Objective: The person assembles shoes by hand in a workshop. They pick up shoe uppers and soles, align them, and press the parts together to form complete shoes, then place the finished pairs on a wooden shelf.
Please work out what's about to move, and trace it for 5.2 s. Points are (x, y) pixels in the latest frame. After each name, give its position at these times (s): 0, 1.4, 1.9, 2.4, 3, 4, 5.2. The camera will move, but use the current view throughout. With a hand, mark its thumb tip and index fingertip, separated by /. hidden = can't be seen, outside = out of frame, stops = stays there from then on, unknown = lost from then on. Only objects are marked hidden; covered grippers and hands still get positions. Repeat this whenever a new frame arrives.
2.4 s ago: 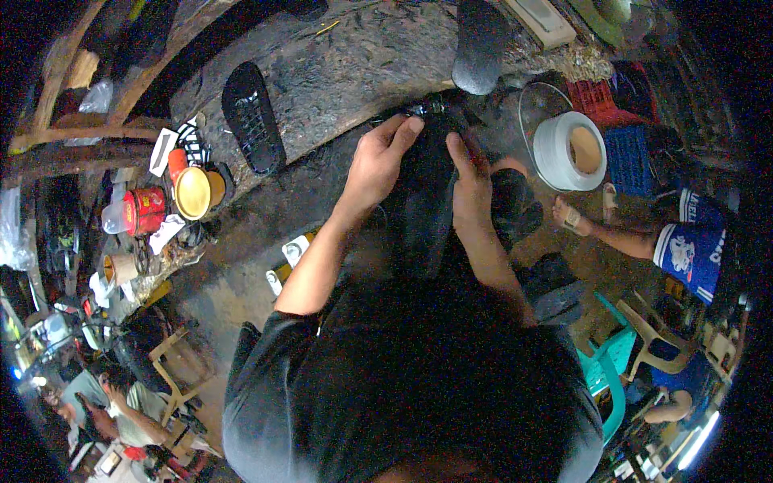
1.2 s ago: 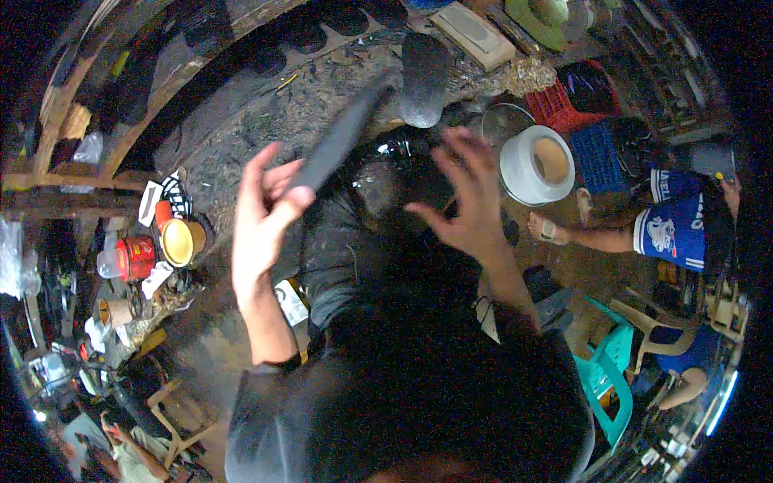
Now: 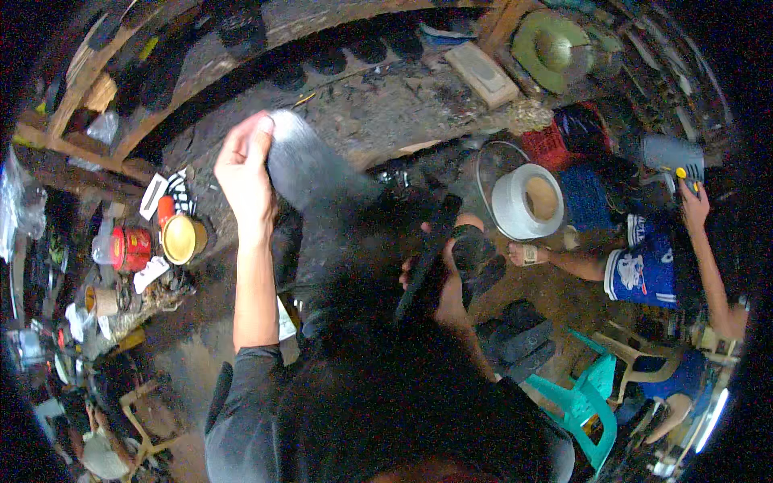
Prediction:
black rubber sole: (429, 256) (341, 211) (343, 216) (347, 218) (345, 204) (405, 131) (381, 167)
dark grey insole: (316, 171) (322, 224) (325, 228) (334, 228) (333, 217) (428, 150) (381, 182)
left hand: (272, 128)/(271, 121) (256, 159)/(351, 132) (257, 167)/(354, 140) (308, 188)/(357, 151) (306, 167)/(328, 156) (388, 225)/(363, 162) (356, 186)/(350, 153)
right hand: (452, 243)/(426, 225) (379, 210)/(380, 169) (381, 215)/(384, 173) (382, 213)/(386, 170) (384, 206)/(410, 155) (480, 155)/(452, 124) (425, 175)/(419, 149)

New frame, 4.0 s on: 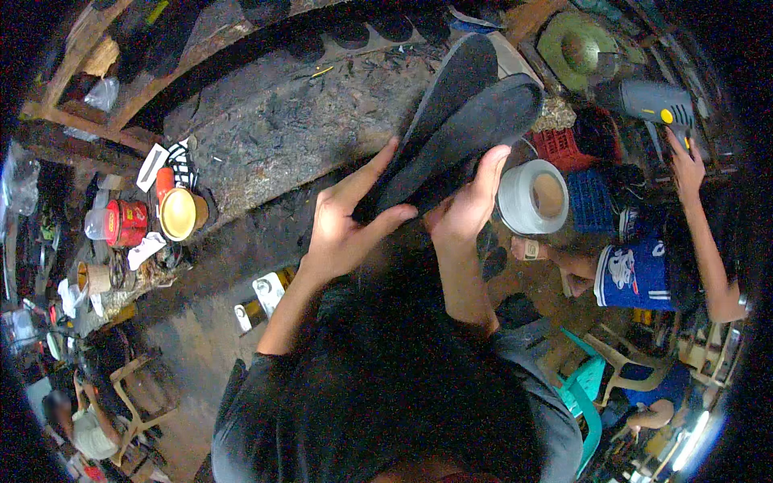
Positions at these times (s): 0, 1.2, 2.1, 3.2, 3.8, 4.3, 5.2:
black rubber sole: (437, 115) (407, 150) (360, 174) (372, 192) (523, 242) hidden hidden
dark grey insole: (465, 139) (416, 165) (360, 185) (371, 203) (525, 239) hidden hidden
black rubber sole: hidden hidden hidden hidden hidden (166, 43) (173, 139)
left hand: (411, 212)/(389, 143) (381, 168)/(375, 132) (308, 135)/(323, 125) (338, 141)/(355, 135) (377, 142)/(380, 131) (181, 47)/(131, 76) (180, 185)/(133, 199)
right hand: (511, 150)/(483, 114) (453, 164)/(446, 135) (401, 228)/(423, 176) (408, 202)/(415, 183) (558, 228)/(557, 222) (492, 309)/(495, 310) (284, 103)/(293, 71)

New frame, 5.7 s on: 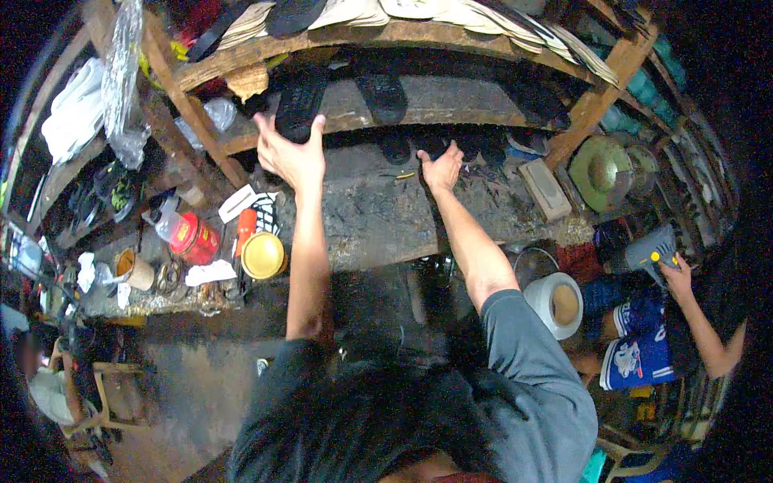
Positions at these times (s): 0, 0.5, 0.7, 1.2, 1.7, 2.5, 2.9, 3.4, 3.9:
black rubber sole: (529, 101) (526, 98) (521, 111) (467, 204) (461, 207) (481, 202) stops
black rubber sole: (552, 106) (552, 106) (552, 106) (552, 106) (555, 118) (509, 225) stops
left hand: (322, 121)/(260, 120) (428, 219)/(412, 200) (440, 224)/(420, 199) (453, 249)/(438, 213) (456, 250)/(432, 212) (433, 322)/(433, 313) (405, 307)/(404, 301) (376, 290)/(375, 287) (359, 290)/(362, 275)
right hand: (417, 153)/(452, 141) (517, 104)/(556, 115) (522, 129)/(558, 136) (485, 213)/(514, 208) (552, 138)/(581, 145) (501, 318)/(498, 325) (469, 375)/(476, 392) (464, 367)/(470, 386) (464, 352)/(473, 373)

